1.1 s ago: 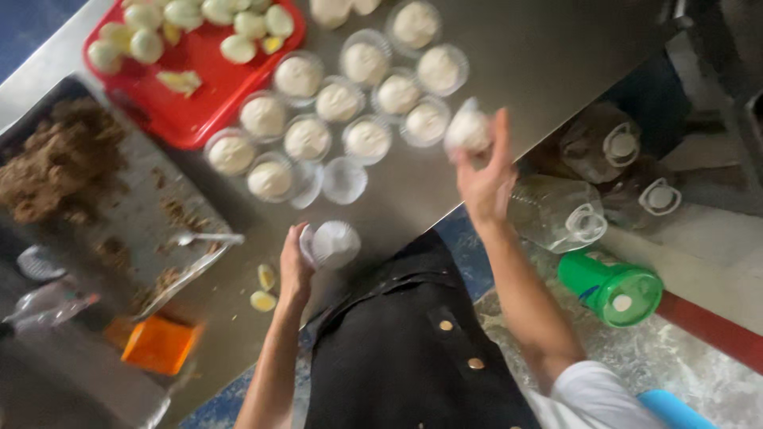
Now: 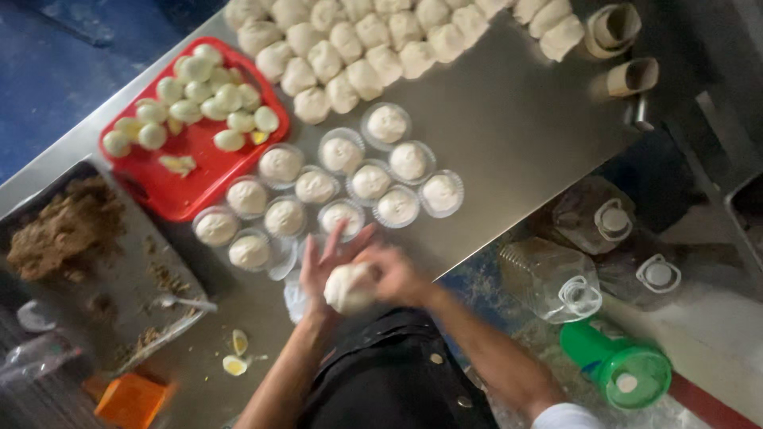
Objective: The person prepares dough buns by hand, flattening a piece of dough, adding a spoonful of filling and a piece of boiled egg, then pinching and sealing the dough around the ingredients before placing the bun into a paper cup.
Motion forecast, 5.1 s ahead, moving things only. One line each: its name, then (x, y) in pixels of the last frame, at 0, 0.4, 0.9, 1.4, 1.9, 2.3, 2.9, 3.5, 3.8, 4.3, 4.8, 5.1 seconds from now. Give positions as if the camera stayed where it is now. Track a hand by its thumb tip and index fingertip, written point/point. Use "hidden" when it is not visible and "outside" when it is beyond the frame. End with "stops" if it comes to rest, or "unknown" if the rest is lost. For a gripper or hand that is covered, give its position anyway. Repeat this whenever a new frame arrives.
piece of white dough: (351, 287) (242, 358) (146, 426) (147, 414) (140, 366) (133, 369) (82, 342) (117, 364) (170, 368) (212, 352) stops
metal spoon: (186, 303) (186, 303) (186, 303) (118, 275) (104, 300) (144, 322) (97, 322) (123, 303) (148, 294) stops
boiled egg wedge: (240, 342) (240, 342) (240, 342) (240, 342) (240, 342) (240, 342) (240, 342) (240, 342) (248, 326) (268, 313) (263, 313) (227, 333)
spoonful of brown filling: hidden hidden hidden hidden (84, 321) (118, 337) (78, 344) (118, 363) (168, 369) (213, 353) (215, 353) (221, 357)
left hand: (305, 239)/(348, 218) (198, 305)/(245, 248) outside/(175, 402) (128, 411)/(146, 390) (134, 366)/(131, 354) (119, 371)/(128, 355) (51, 356)/(66, 333) (96, 364)/(108, 346) (147, 370)/(161, 350) (197, 349)/(207, 336) (199, 348)/(209, 334) (206, 346)/(218, 328)
right hand: (358, 278)/(360, 255) (224, 341)/(230, 264) (162, 420)/(158, 412) (119, 287)/(122, 279) (112, 301)/(100, 302) (139, 323)/(138, 320) (116, 335)/(89, 330) (148, 315)/(126, 305) (257, 332)/(232, 324) (265, 316)/(268, 310) (260, 317)/(261, 310) (222, 348)/(221, 336)

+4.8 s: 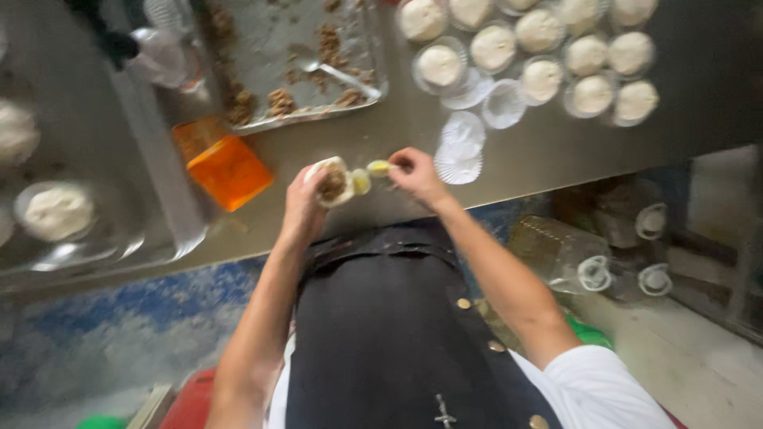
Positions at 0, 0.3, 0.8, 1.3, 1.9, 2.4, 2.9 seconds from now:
piece of white dough: (331, 182) (357, 177) (353, 185) (357, 180) (370, 180) (369, 189) (360, 169)
boiled egg wedge: (379, 168) (370, 165) (355, 177) (370, 174) hidden hidden hidden
spoonful of brown filling: (333, 184) (358, 187) (353, 183) (346, 178) hidden hidden hidden
left hand: (323, 170)/(329, 162) (355, 168)/(360, 157) (355, 185)/(358, 157) (362, 187)/(360, 152) (376, 194)/(370, 156) (374, 207)/(374, 136) (356, 173)/(360, 141)
right hand: (390, 169)/(390, 163) (376, 176)/(377, 165) (372, 180)/(371, 164) (388, 185)/(395, 166) (386, 190)/(381, 168) (378, 206)/(374, 194) (372, 193)/(374, 168)

